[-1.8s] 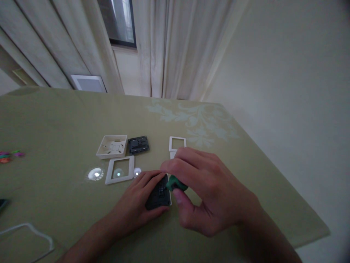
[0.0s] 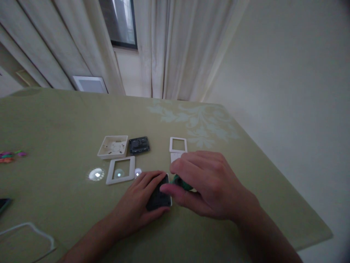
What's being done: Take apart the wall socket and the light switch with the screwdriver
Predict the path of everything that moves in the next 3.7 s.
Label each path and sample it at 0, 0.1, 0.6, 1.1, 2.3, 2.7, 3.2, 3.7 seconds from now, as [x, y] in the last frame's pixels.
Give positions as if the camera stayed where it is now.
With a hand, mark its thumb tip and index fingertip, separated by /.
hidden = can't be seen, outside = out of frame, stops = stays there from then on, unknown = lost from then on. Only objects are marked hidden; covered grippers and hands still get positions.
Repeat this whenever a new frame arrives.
green-handled screwdriver: [178, 181] [179, 180] [180, 179] [182, 180] [182, 179] [184, 174] [183, 176] [188, 175]
black switch mechanism in white box: [159, 194] [160, 193] [160, 194] [160, 194] [160, 193] [160, 192] [161, 194] [166, 196]
right hand: [168, 181]/[175, 181] [174, 182]/[172, 182] [168, 179]/[174, 175] [173, 184]/[173, 176] [178, 175]/[179, 177] [177, 170]/[179, 170] [174, 161]/[182, 164] [182, 157]/[191, 169]

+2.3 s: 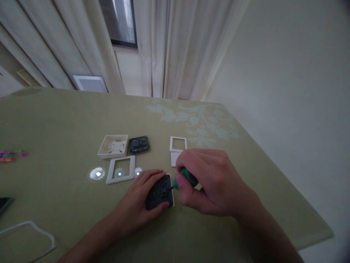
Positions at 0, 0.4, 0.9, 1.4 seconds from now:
left hand: [164, 200]/[168, 174] [165, 201]/[166, 175] [164, 203]/[165, 173] [162, 208]/[167, 173]
right hand: [178, 174]/[179, 176] [177, 169]/[179, 169] [174, 160]/[182, 162] [182, 155]/[191, 168]

